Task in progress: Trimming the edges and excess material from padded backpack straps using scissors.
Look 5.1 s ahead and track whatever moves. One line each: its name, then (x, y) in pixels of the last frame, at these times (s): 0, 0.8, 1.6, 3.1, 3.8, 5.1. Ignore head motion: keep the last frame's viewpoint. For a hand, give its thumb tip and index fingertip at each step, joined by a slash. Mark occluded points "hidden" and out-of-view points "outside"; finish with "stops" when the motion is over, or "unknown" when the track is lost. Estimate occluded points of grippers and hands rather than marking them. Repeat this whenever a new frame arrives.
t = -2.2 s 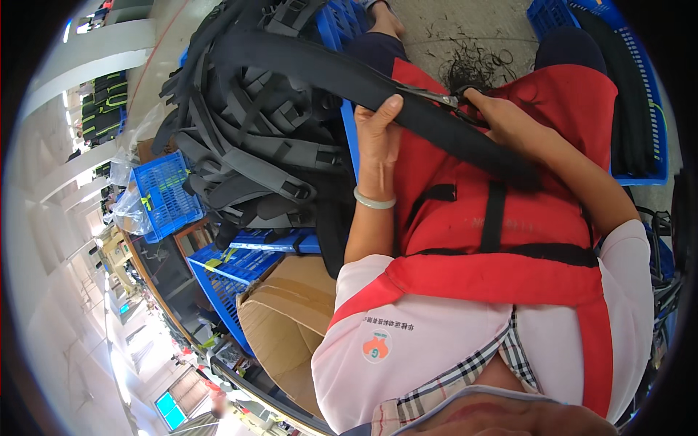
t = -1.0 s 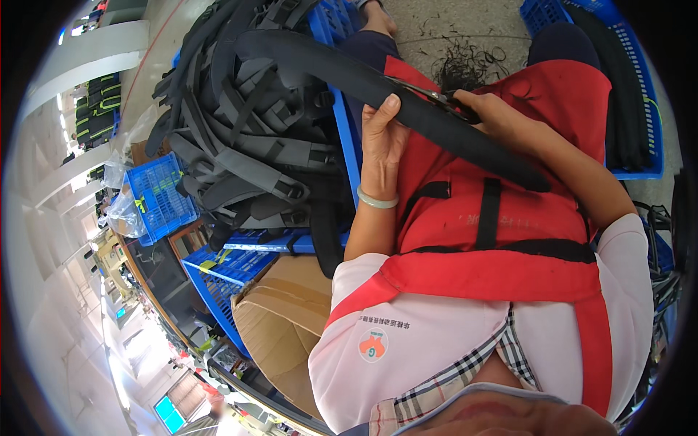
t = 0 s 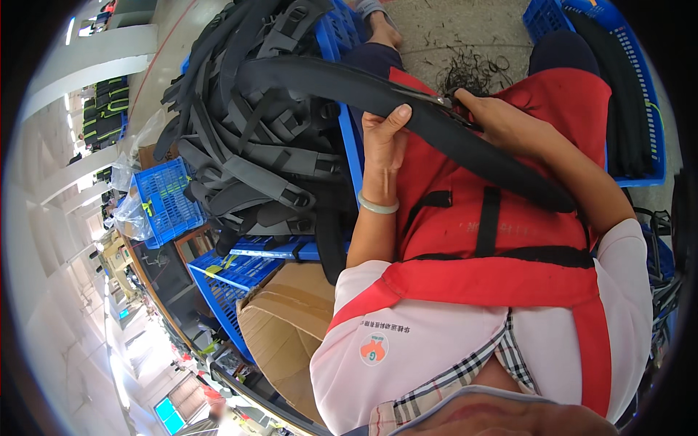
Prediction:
black-handled metal scissors: (444, 102) (445, 104) (447, 101) (448, 102) (440, 100) (427, 93)
dark padded backpack strap: (398, 104) (412, 114) (417, 120) (423, 122) stops
left hand: (407, 107)/(399, 96) (404, 107)/(394, 95) (385, 100)/(379, 85) (400, 107)/(392, 91) (384, 104)/(377, 90) (385, 100)/(377, 91)
right hand: (469, 139)/(457, 103) (471, 145)/(458, 102) (466, 129)/(465, 112) (479, 138)/(464, 99) (466, 129)/(462, 111) (463, 115)/(447, 95)

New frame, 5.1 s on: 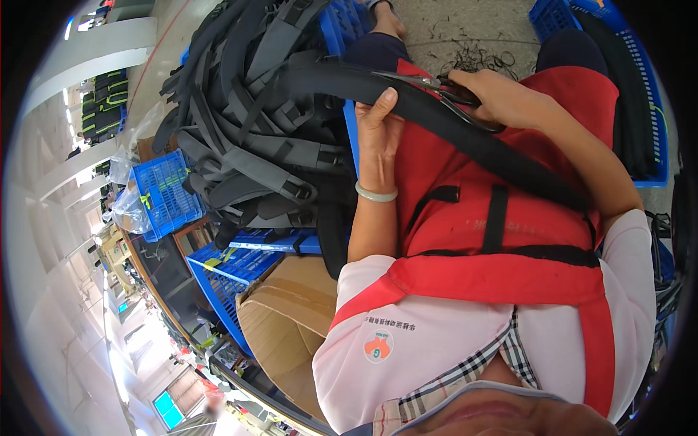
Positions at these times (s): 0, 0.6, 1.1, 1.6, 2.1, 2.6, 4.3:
black-handled metal scissors: (434, 85) (414, 75) (406, 69) (392, 67) (434, 33) (591, 13) (597, 27)
dark padded backpack strap: (431, 114) (429, 112) (429, 113) (427, 113) (431, 112) (543, 27) (642, 107)
left hand: (392, 91)/(383, 81) (367, 80)/(360, 69) (348, 72)/(343, 62) (351, 73)/(344, 64) (327, 65)/(333, 54) (383, 28)/(396, 18) (444, 74)/(446, 67)
right hand: (470, 109)/(454, 87) (452, 105)/(442, 83) (444, 100)/(433, 77) (437, 91)/(419, 66) (437, 47)/(442, 38) outside (596, 38)/(596, 31)

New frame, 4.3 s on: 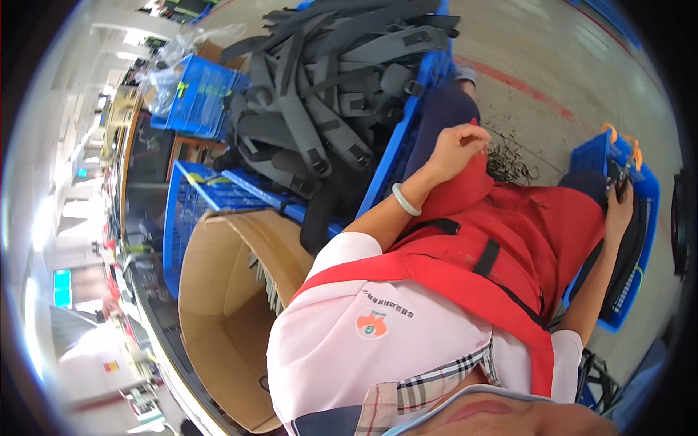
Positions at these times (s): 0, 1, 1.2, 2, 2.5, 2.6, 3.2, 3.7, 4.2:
black-handled metal scissors: (619, 177) (510, 112) (509, 118) (516, 152) (493, 134) (494, 129) (498, 131) (494, 138) (495, 131)
dark padded backpack strap: hidden (408, 82) (435, 78) (429, 77) (449, 79) stops
left hand: (483, 145)/(487, 141) (425, 113)/(421, 94) (454, 123)/(452, 103) (437, 74)/(435, 62) (465, 97)/(462, 86) (469, 102)/(467, 91) (476, 111)/(473, 97) (457, 89)/(456, 80) (460, 99)/(458, 86)
right hand: (613, 184)/(617, 180) (493, 130)/(498, 130) (489, 142)/(499, 139) (500, 166)/(511, 163) (488, 173)/(504, 140) (485, 168)/(504, 136) (486, 171)/(509, 137) (483, 164)/(498, 149) (485, 165)/(502, 142)

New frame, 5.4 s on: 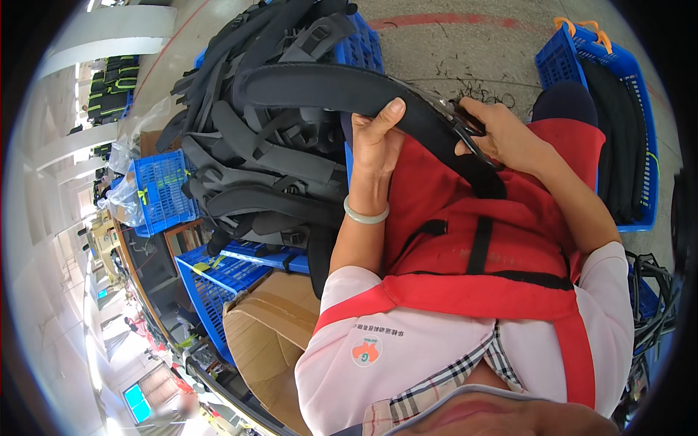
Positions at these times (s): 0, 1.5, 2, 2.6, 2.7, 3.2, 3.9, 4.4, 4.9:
black-handled metal scissors: (450, 112) (492, 64) (508, 120) (513, 123) (516, 124) (532, 126) (545, 134) (547, 139) (563, 153)
dark padded backpack strap: (376, 94) (476, 124) (458, 123) (471, 131) (472, 132) (477, 140) (488, 157) (491, 163) (497, 178)
left hand: (398, 105)/(391, 89) (481, 114)/(476, 98) (449, 93)/(448, 83) (467, 101)/(465, 90) (468, 101)/(468, 91) (478, 108)/(478, 98) (500, 133)/(502, 121) (505, 141)/(507, 127) (517, 162)/(522, 149)
right hand: (453, 153)/(465, 122) (471, 81)/(479, 91) (505, 173)/(524, 136) (508, 168)/(521, 136) (512, 168)/(525, 141) (531, 170)/(544, 140) (545, 177)/(559, 149) (551, 187)/(562, 160) (573, 196)/(579, 169)

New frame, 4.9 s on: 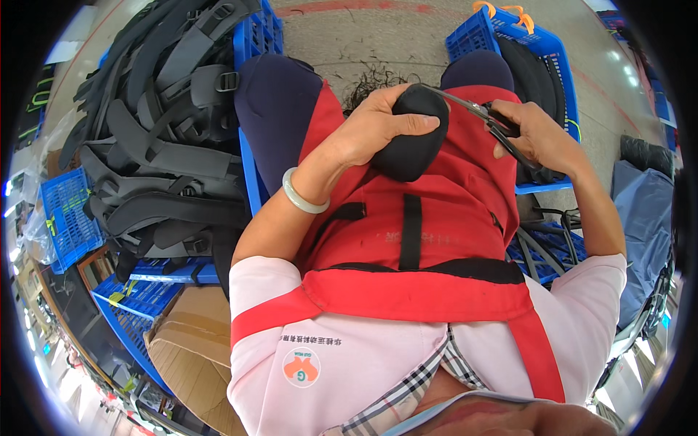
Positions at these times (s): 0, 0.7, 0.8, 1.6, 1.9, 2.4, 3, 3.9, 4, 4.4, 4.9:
black-handled metal scissors: (483, 113) (503, 122) (504, 123) (506, 118) (508, 117) (472, 101) (463, 72) (401, 111) (400, 113) (403, 109) (400, 114)
dark padded backpack strap: (412, 142) (426, 159) (429, 162) (429, 170) (430, 173) (436, 145) (301, 6) (267, 34) (267, 36) (278, 33) (283, 34)
left hand: (435, 122)/(439, 110) (455, 149)/(467, 136) (459, 155)/(472, 140) (462, 169)/(475, 153) (463, 169)/(476, 155) (456, 147)/(458, 119) (430, 83)/(429, 62) (346, 87)/(339, 62) (345, 87)/(338, 63) (357, 93)/(346, 72) (358, 105)/(349, 81)
right hand: (498, 154)/(502, 128) (516, 162)/(529, 132) (518, 156)/(527, 125) (528, 138)/(530, 105) (533, 130)/(534, 100) (463, 129)/(474, 115) (432, 88)/(438, 79) (403, 165)/(413, 123) (402, 166)/(411, 128) (406, 162)/(415, 124) (407, 171)/(412, 125)

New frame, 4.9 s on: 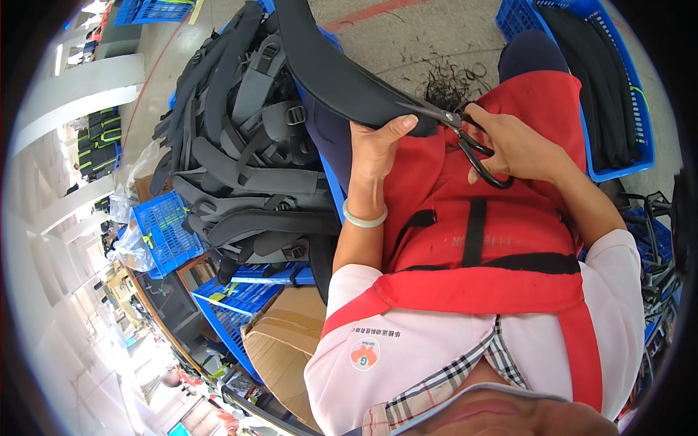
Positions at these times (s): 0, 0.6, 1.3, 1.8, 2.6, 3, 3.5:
black-handled metal scissors: (455, 121) (451, 119) (451, 120) (449, 118) (440, 116) (436, 109) (432, 109)
dark padded backpack strap: (324, 70) (331, 65) (332, 68) (339, 66) (332, 74) (343, 71) (339, 73)
left hand: (412, 121)/(399, 99) (398, 112)/(388, 92) (416, 120)/(401, 104) (378, 100)/(377, 85) (402, 111)/(393, 100) (384, 98)/(376, 88) (396, 108)/(387, 92)
right hand: (469, 178)/(470, 129) (460, 165)/(470, 129) (462, 179)/(469, 128) (455, 156)/(468, 130) (453, 146)/(452, 119) (454, 141)/(455, 120) (452, 148)/(447, 119)

